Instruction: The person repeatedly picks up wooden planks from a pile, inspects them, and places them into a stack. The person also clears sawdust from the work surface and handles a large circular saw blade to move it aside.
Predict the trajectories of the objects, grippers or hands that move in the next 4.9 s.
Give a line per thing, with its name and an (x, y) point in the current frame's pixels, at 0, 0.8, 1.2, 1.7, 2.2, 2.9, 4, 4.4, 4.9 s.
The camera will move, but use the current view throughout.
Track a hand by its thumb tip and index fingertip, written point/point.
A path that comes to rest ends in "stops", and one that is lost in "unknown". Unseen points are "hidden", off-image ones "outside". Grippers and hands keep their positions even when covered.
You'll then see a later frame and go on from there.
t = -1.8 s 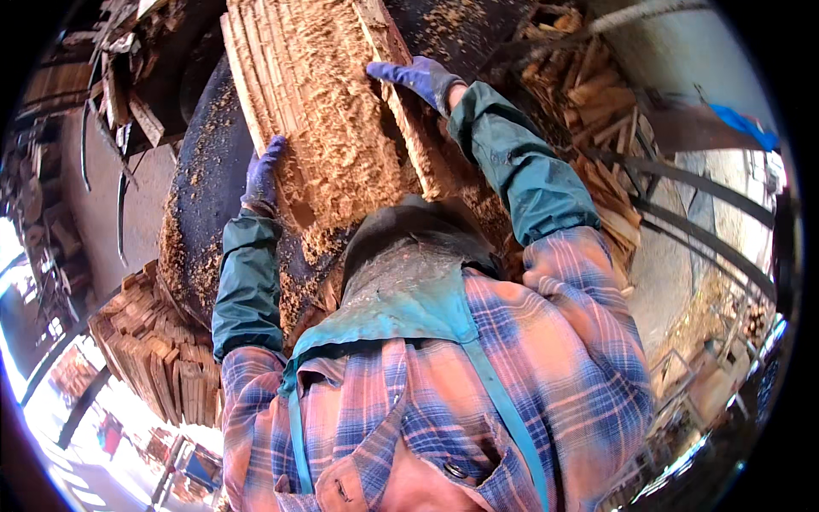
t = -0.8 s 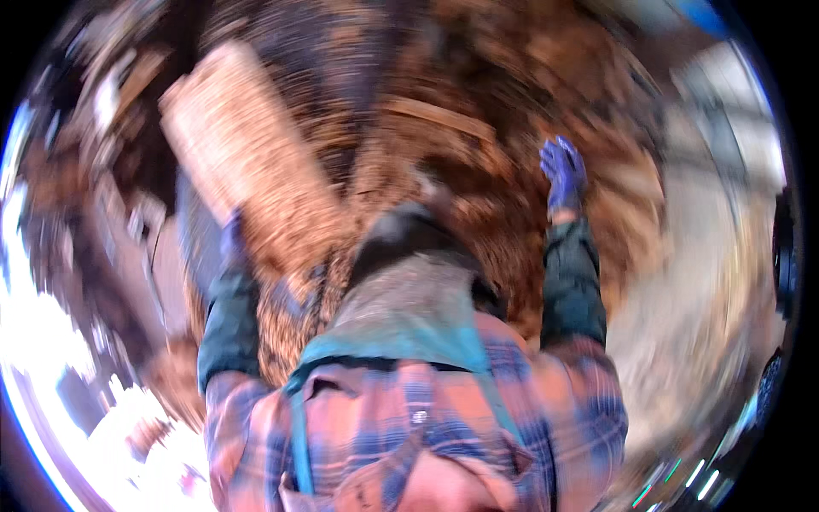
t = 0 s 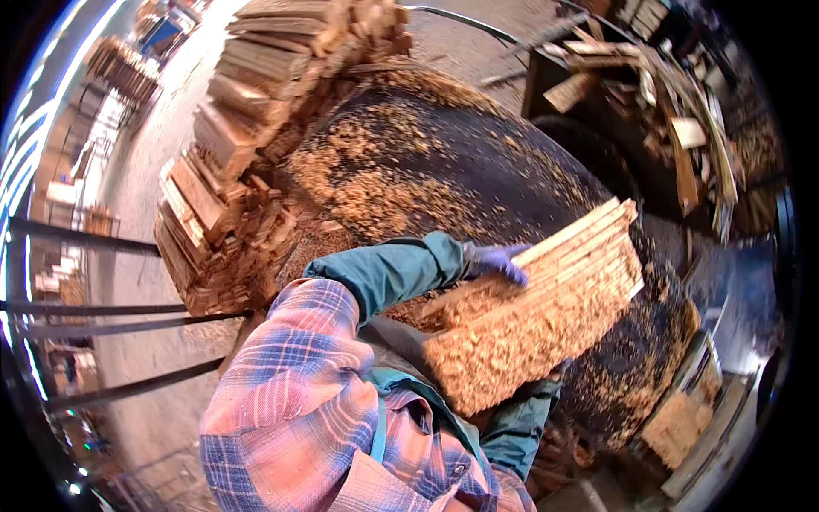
wide bundle of sawn planks: (537, 307) (145, 131) (183, 109) hidden hidden hidden hidden (207, 107) hidden
bundle of pale sawn planks: (678, 429) (678, 429) (678, 429) (678, 429) (680, 431) (654, 375) (532, 237) (325, 141) (248, 62)
reddish bark slab: hidden hidden hidden hidden hidden (647, 397) (616, 361) stops
left hand: (523, 279)/(529, 249) (192, 133)/(208, 130) (250, 131)/(240, 127) (237, 142)/(233, 137) (644, 319)/(659, 307) (612, 317)/(594, 322) (484, 309)/(485, 246) (325, 250)/(304, 203) (268, 77)/(262, 83)
right hand: (581, 326)/(579, 310) (244, 63)/(250, 66) (264, 88)/(279, 72) (542, 381)/(529, 364) (661, 446)/(657, 438) (627, 373)/(615, 362) (553, 278)/(519, 252) (415, 191)/(395, 190) (290, 55)/(305, 46)

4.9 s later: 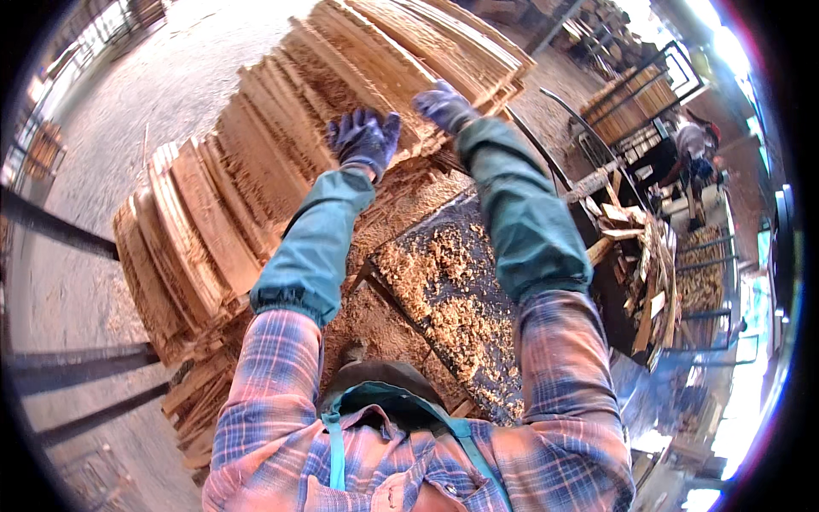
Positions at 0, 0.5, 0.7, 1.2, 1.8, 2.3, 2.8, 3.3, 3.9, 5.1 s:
reddish bark slab: (571, 435) (571, 435) (571, 435) (571, 435) (571, 435) (571, 435) (571, 435) (571, 435) (556, 373) (549, 320)
narrow bundle of sawn planks: hidden hidden (621, 463) (621, 463) (615, 468) (609, 466) (605, 458) (580, 425) (590, 441) (464, 262)
grey bark slab: hidden hidden hidden hidden hidden hidden (583, 433) (558, 383) hidden hidden
sawdust-covered plank bundle: hidden hidden (618, 481) (581, 478) stops
left hand: (399, 118)/(372, 109) (344, 114)/(335, 107) (363, 144)/(361, 128) (607, 451)/(621, 442) (599, 454)/(616, 445) (581, 449)/(601, 435) (563, 460)/(587, 443) (547, 416)/(554, 388) (550, 390)/(564, 362) (439, 257)/(441, 218)
right hand: (414, 94)/(426, 89) (488, 308)/(486, 299) (551, 473)/(546, 465) (584, 494)/(572, 500) (586, 489)/(575, 497) (581, 491)/(574, 499) (576, 450)/(575, 435) (563, 430)/(554, 415) (566, 449)/(555, 440) (526, 395)/(517, 379)

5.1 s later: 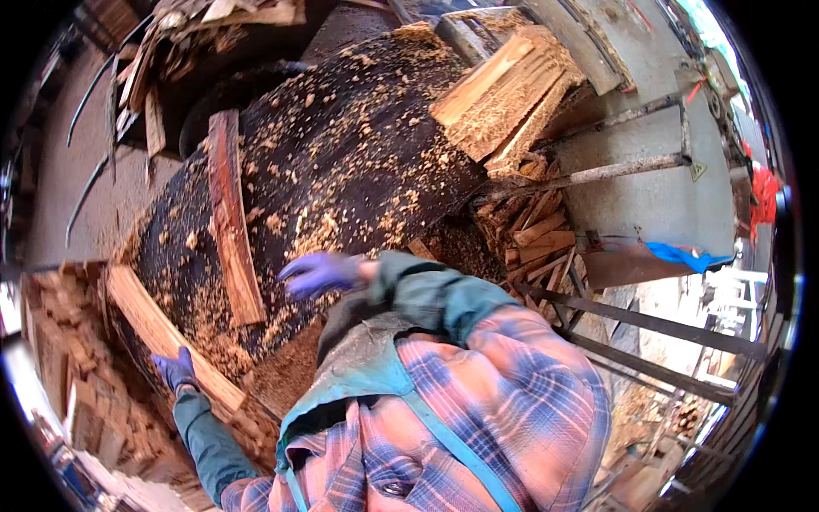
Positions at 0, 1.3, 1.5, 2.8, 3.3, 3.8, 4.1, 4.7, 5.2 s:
narrow bundle of sawn planks: (173, 335) (180, 291) (180, 291) (180, 291) (180, 291) (173, 392) hidden hidden hidden
sawdust-covered plank bundle: (505, 96) (479, 119) (426, 127) (329, 161) (252, 221) (196, 343) (192, 346) (232, 441) outside
left hand: (180, 347)/(150, 350) (455, 109)/(444, 105) (395, 130)/(389, 128) (305, 191)/(286, 179) (274, 255)/(235, 247) (180, 392)/(172, 384) (193, 379)/(177, 375) (279, 464)/(255, 471) outside
right hand: (292, 289)/(283, 278) (489, 123)/(479, 123) (438, 125)/(444, 129) (360, 131)/(363, 113) (268, 186)/(246, 199) (193, 312)/(188, 312) (190, 300)/(186, 306) (216, 396)/(212, 398) outside

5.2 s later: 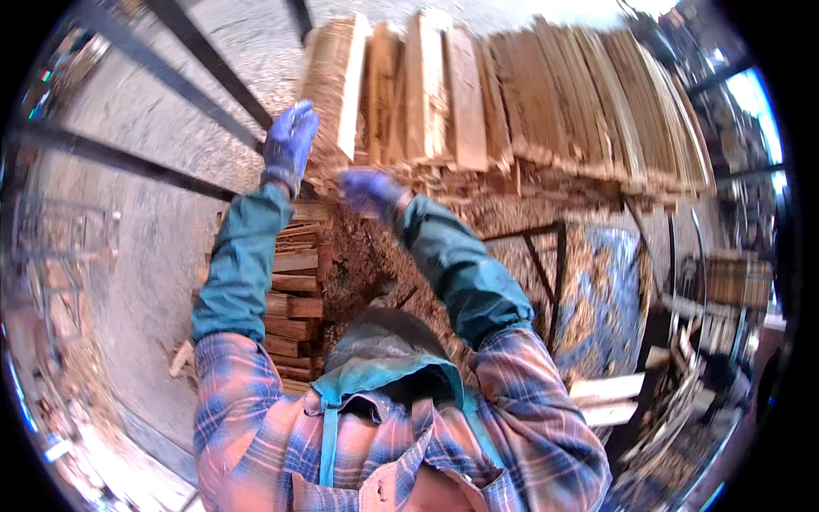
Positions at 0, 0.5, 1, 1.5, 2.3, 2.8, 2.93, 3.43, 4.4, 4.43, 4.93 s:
wide sawdust-covered plank bundle: outside outside outside outside (530, 463) stops
long thin wood slab: hidden hidden outside outside (587, 478) (624, 458) (636, 438) (660, 420) (623, 508) (621, 510) outside
bark-edged plank: hidden hidden outside outside outside (592, 475) (599, 437) stops
short bark offcut: hidden hidden hidden hidden outside (596, 475) (610, 472) (656, 457) hidden hidden hidden
left hand: (321, 116)/(317, 105) (536, 376)/(543, 377) (560, 501)/(564, 500) (543, 508)/(545, 500) (557, 460)/(575, 445) (585, 443)/(595, 427) (592, 420)/(604, 404) (625, 401)/(631, 384) (600, 474)/(616, 469) (600, 476)/(616, 471) (637, 491)/(635, 489)
right hand: (353, 178)/(346, 178) (545, 419)/(543, 408) outside outside outside (570, 483)/(570, 476) (573, 427)/(562, 422) (642, 475)/(643, 467) outside outside outside/(511, 507)

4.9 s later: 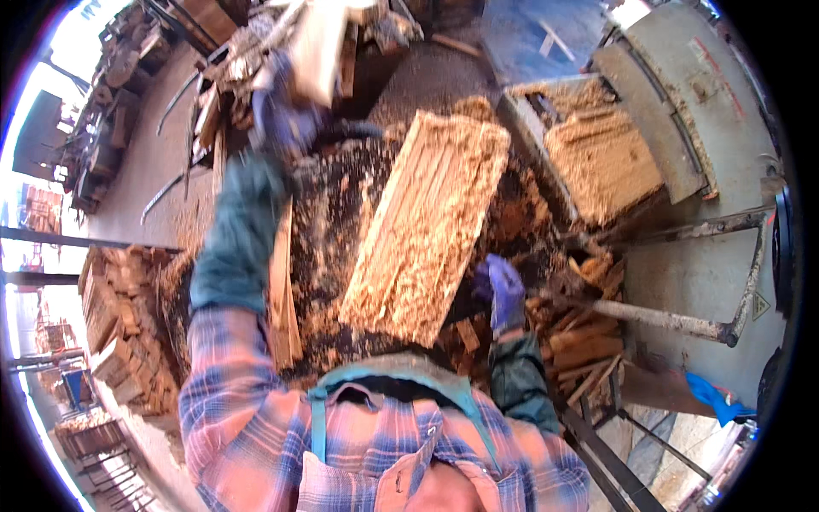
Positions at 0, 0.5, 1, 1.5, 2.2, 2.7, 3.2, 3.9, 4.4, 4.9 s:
reddish bark slab: (240, 267) (240, 267) (240, 267) (240, 267) (240, 267) (240, 267) (314, 319) (363, 495) hidden hidden
pale offcut plank: (272, 227) (272, 227) (272, 227) (272, 227) (272, 227) (272, 227) (323, 297) (355, 484) hidden hidden
wide sawdust-covered plank bundle: (426, 228) (424, 230) (377, 276) (165, 396) (232, 496) hidden hidden hidden hidden hidden
bark-edged plank: (283, 288) (283, 288) (283, 288) (283, 288) (283, 288) (283, 288) (301, 327) (328, 511) hidden hidden
left hand: (302, 74)/(318, 68) (361, 235)/(361, 213) (328, 338)/(303, 285) (170, 474)/(158, 464) (267, 511)/outside (249, 320)/(241, 302) (366, 378)/(351, 351) (363, 499)/(371, 488) (357, 501)/(360, 494) (312, 393)/(309, 382)
right hand: (495, 267)/(490, 258) (478, 239)/(482, 227) (411, 275)/(404, 260) (113, 370)/(125, 370) (242, 485)/(245, 481) (391, 218)/(397, 204) (345, 326)/(344, 306) (352, 502)/(352, 489) (324, 467)/(318, 458) (356, 367)/(355, 357)

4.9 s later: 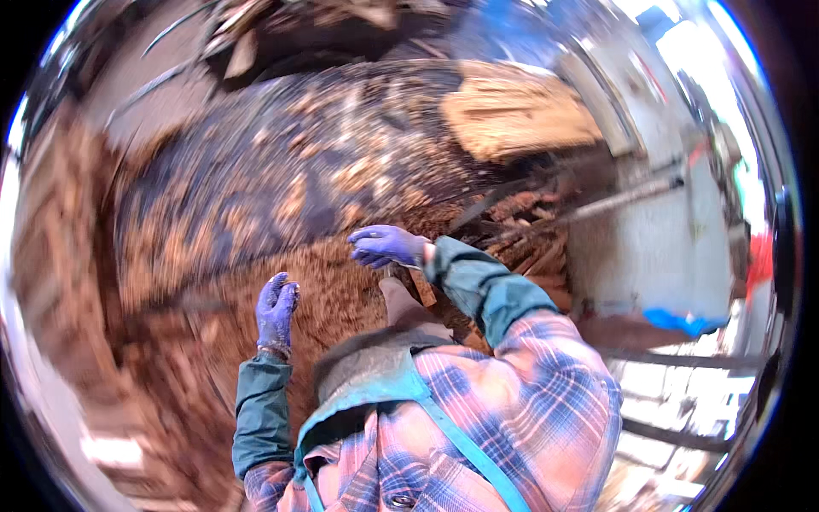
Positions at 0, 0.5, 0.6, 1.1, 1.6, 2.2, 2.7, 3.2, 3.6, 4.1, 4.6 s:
knotted plank bundle: (522, 115) (541, 130) (542, 127) (530, 131) (364, 158) (256, 230) (258, 232) (249, 239) (230, 252) stops
dark bark-edged plank: hidden (540, 94) (533, 98) (531, 94) (293, 107) (182, 234) (174, 233) (172, 250) (166, 244) (153, 279) (238, 416)
rough dark bark slab: hidden hidden hidden hidden hidden (291, 163) (330, 116) (282, 24) (282, 24) hidden hidden
thin reddish-edged plank: hidden hidden hidden hidden hidden hidden (313, 186) (272, 153) (323, 156) (209, 210) (233, 407)
left hand: (290, 285)/(287, 273) (497, 95)/(499, 72) (482, 100)/(489, 80) (501, 110)/(497, 109) (293, 193)/(298, 195) (243, 290)/(250, 282) (230, 292)/(236, 285) (226, 299)/(235, 287) (218, 295)/(212, 288) (221, 329)/(210, 313) (282, 418)/(259, 417)
right hand: (361, 241)/(354, 240) (532, 180)/(514, 177) (527, 183)/(509, 181) (527, 182)/(504, 178) (408, 161)/(386, 163) (304, 195)/(331, 166) (336, 103)/(333, 98) (322, 210)/(312, 169) (336, 162)/(330, 143) (209, 206)/(203, 188) (239, 415)/(231, 403)

